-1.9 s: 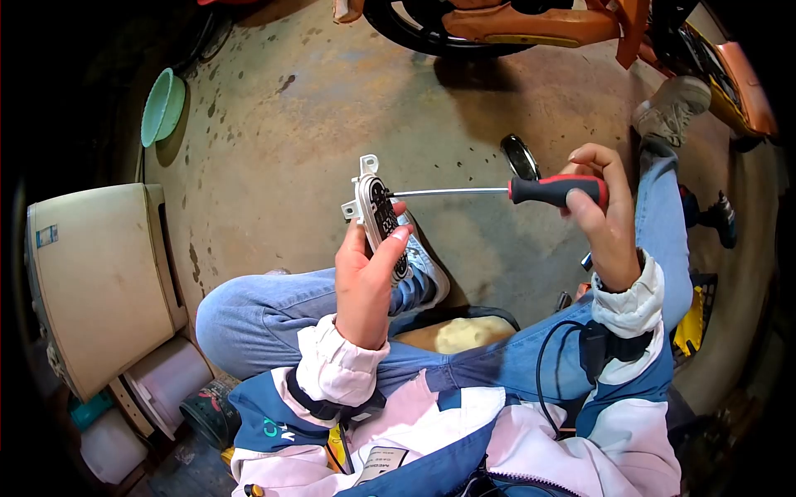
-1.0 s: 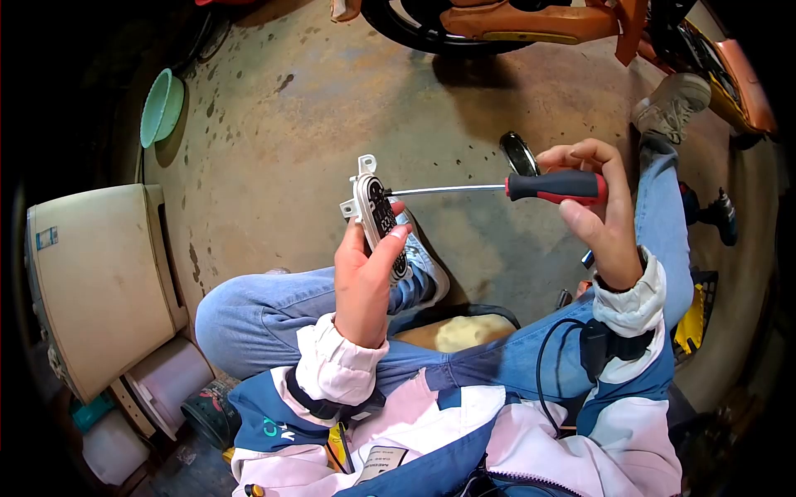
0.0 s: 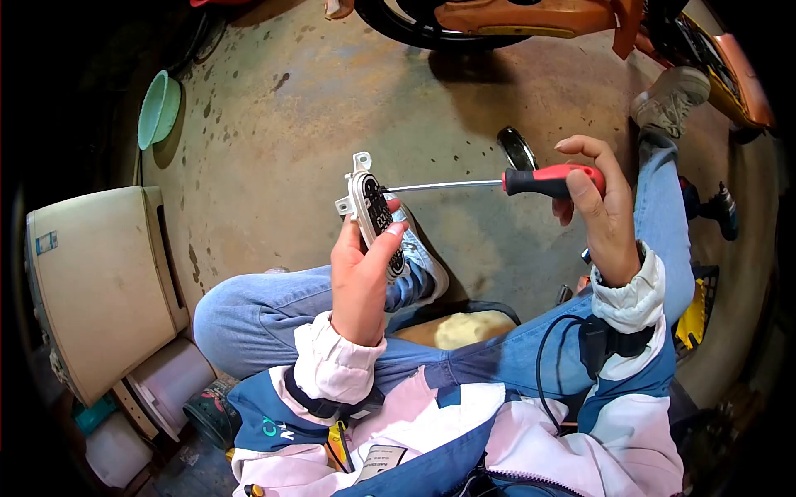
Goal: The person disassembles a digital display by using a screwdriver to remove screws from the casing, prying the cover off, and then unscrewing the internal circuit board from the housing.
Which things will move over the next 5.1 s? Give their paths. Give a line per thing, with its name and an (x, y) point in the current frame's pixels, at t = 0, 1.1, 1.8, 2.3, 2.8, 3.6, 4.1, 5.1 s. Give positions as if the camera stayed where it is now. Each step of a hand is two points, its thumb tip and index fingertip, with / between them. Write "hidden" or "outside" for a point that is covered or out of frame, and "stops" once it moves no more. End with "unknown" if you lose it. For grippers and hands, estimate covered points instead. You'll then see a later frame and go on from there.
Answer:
red and black screwdriver: (524, 181) (525, 180) (527, 178) (526, 178) (527, 178) (529, 159) (517, 161) (512, 168)
small dark screw: hidden hidden hidden (388, 191) (389, 190) (416, 157) (465, 144) (463, 157)
right hand: (562, 186)/(563, 147) (573, 188)/(570, 136) (567, 181)/(567, 137) (568, 187)/(573, 130) (576, 178)/(570, 138) (569, 163)/(562, 140) (529, 170)/(531, 153) (523, 176)/(525, 159)

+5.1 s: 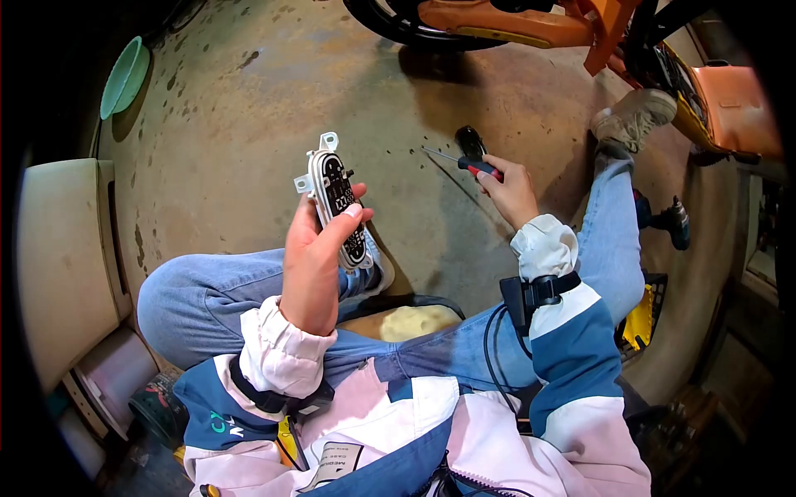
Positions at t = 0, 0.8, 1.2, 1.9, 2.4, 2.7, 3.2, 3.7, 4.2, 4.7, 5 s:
digital display with black circuit board in white housing: (335, 203) (337, 203) (332, 194) (319, 180) (314, 175) (318, 179) (322, 182) stops
red and black screwdriver: (469, 164) (471, 134) (475, 158) (471, 162) (468, 163) (471, 162) (471, 160) (475, 163) stops
left hand: (352, 203)/(347, 178) (348, 199)/(357, 181) (341, 194)/(344, 170) (345, 193)/(343, 172) (340, 194)/(319, 157) (341, 193)/(339, 173) (344, 197)/(344, 176) stops
right hand: (480, 173)/(483, 157) (513, 138)/(501, 130) (542, 140)/(512, 136) (542, 134)/(504, 145) (537, 134)/(497, 145) (532, 144)/(511, 130) (528, 152)/(518, 132) (522, 156)/(517, 137) (524, 152)/(516, 134) (540, 148)/(524, 123) (529, 151)/(520, 127)

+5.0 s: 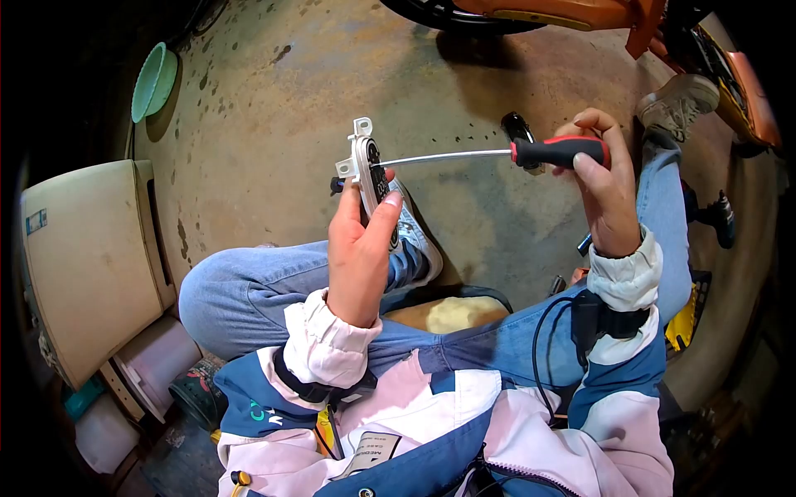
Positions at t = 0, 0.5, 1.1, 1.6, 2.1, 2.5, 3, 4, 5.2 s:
small dark screw: hidden hidden hidden hidden hidden hidden (378, 166) (378, 165) (470, 141)
right hand: (580, 143)/(569, 117) (583, 149)/(578, 111) (579, 146)/(574, 109) (580, 145)/(570, 110) (593, 147)/(575, 113) (593, 148)/(576, 112) (596, 143)/(579, 108) (578, 144)/(572, 117) (537, 154)/(537, 139)

